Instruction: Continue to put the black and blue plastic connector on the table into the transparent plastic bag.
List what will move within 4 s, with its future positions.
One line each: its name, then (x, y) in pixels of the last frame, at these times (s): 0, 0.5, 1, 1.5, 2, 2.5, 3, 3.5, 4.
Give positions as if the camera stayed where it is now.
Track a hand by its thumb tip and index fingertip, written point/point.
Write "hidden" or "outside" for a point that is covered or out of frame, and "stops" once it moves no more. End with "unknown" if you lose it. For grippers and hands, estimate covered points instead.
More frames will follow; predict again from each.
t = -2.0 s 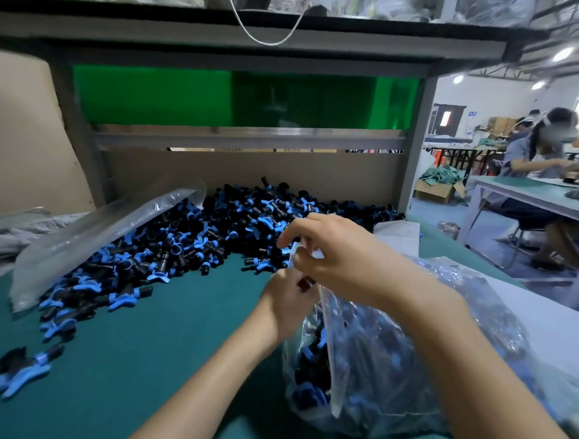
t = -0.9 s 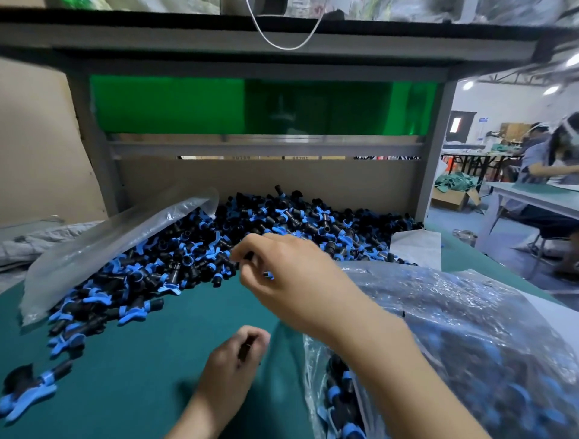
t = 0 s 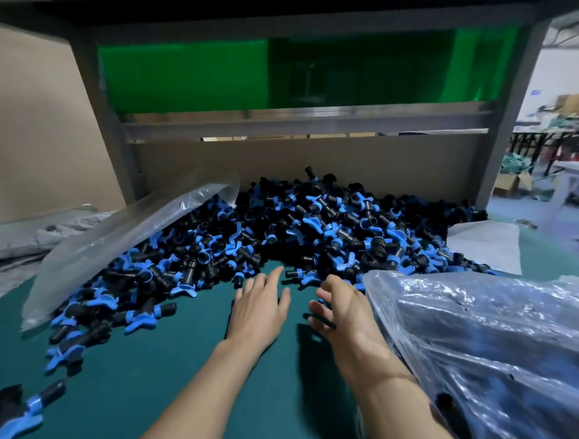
transparent plastic bag of connectors: (484, 358) (484, 358) (484, 358) (484, 358) (484, 358) (484, 358) (484, 358) outside outside
black and blue plastic connector: (301, 277) (283, 279) (262, 308) (259, 305) (261, 293) (267, 306) (260, 310) (400, 345) (405, 334)
left hand: (286, 283)/(277, 261) (260, 279)/(263, 296) (232, 293)/(225, 329) (230, 296)/(239, 328) (238, 295)/(248, 289) (244, 293)/(253, 297) (235, 310)/(243, 309) (388, 352)/(395, 348) (396, 334)/(415, 353)
right hand: (324, 285)/(318, 285) (321, 282)/(317, 277) (284, 295)/(275, 292) (283, 286)/(276, 276) (289, 279)/(276, 268) (299, 290)/(285, 289) (266, 289)/(236, 256) (405, 295)/(408, 321) (500, 267)/(521, 290)

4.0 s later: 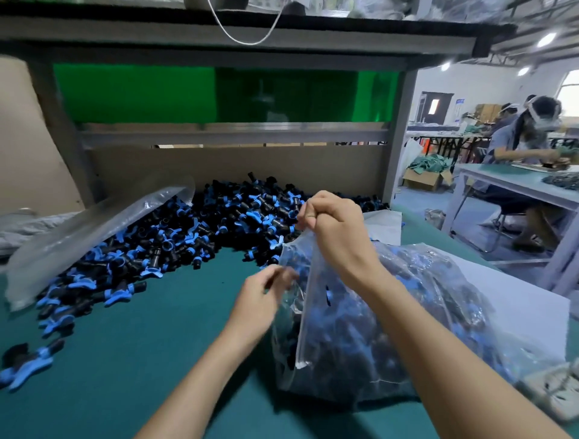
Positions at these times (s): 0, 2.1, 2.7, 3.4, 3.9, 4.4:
transparent plastic bag of connectors: (385, 321) hidden (447, 218) (317, 270) stops
black and blue plastic connector: (119, 292) (119, 292) (119, 292) (119, 292) (170, 292) (218, 292)

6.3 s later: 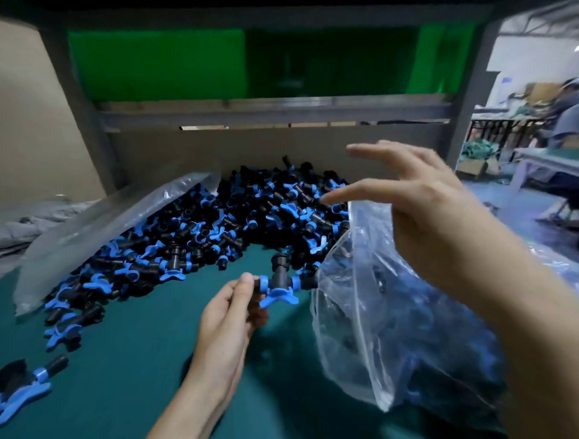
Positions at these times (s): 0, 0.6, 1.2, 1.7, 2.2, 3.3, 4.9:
transparent plastic bag of connectors: (434, 321) (430, 307) (426, 296) (427, 294) (436, 303) (435, 301) (430, 292)
black and blue plastic connector: hidden hidden hidden hidden (245, 280) (269, 244) (305, 249)

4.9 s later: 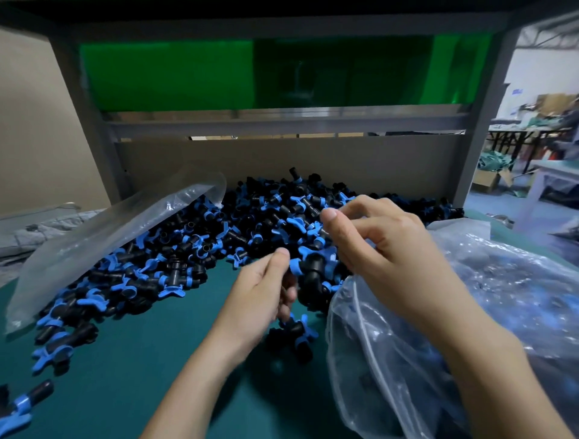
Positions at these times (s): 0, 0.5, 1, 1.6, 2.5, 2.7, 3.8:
transparent plastic bag of connectors: (461, 330) (507, 343) (491, 345) (470, 345) (454, 343) stops
black and blue plastic connector: (294, 337) (294, 337) (294, 337) (291, 321) (289, 304) stops
right hand: (326, 206)/(354, 269) (321, 210)/(353, 268) (330, 210)/(349, 266) (318, 229)/(344, 277) (312, 289)/(312, 284) (314, 292)/(315, 292) (321, 280)/(313, 269)

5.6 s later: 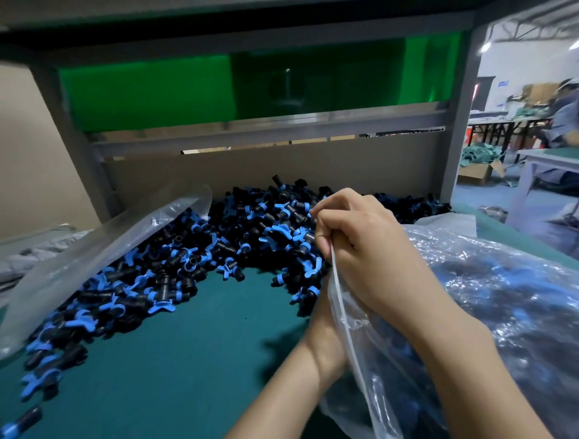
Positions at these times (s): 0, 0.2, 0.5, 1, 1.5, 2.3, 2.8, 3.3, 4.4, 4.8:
transparent plastic bag of connectors: (461, 335) (448, 337) (441, 336) (436, 334) (435, 328) (435, 328) (435, 328) (435, 328) (440, 326) (435, 324)
black and blue plastic connector: hidden hidden hidden (220, 254) (272, 243) (287, 252) (287, 249) (276, 246) hidden hidden
right hand: (336, 237)/(334, 258) (334, 243)/(333, 264) (336, 253)/(329, 273) (337, 253)/(328, 275) (309, 243)/(319, 244) (317, 243)/(310, 241) (316, 241)/(311, 246) (316, 243)/(305, 241) (334, 251)/(330, 269) (339, 249)/(331, 268)

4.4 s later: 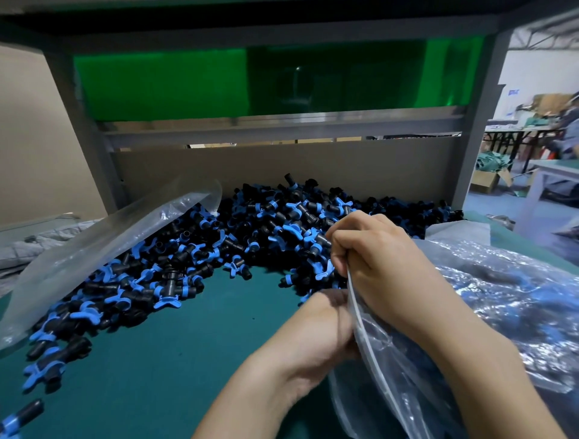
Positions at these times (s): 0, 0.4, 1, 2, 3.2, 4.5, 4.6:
transparent plastic bag of connectors: (466, 339) (460, 337) (456, 340) (459, 340) (455, 342) stops
black and blue plastic connector: (168, 292) (168, 292) (168, 292) (166, 290) (218, 283) (221, 292) (218, 294)
right hand: (353, 255)/(352, 275) (359, 253)/(354, 273) (357, 258)/(355, 279) (362, 259)/(356, 283) stops

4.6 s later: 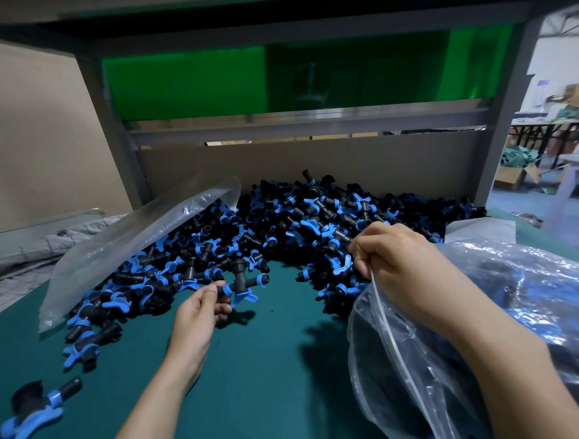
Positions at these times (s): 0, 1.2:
transparent plastic bag of connectors: (475, 339) (500, 335)
black and blue plastic connector: (240, 285) (374, 283)
left hand: (212, 288)/(227, 284) (353, 285)/(369, 297)
right hand: (380, 255)/(375, 279) (372, 248)/(371, 266)

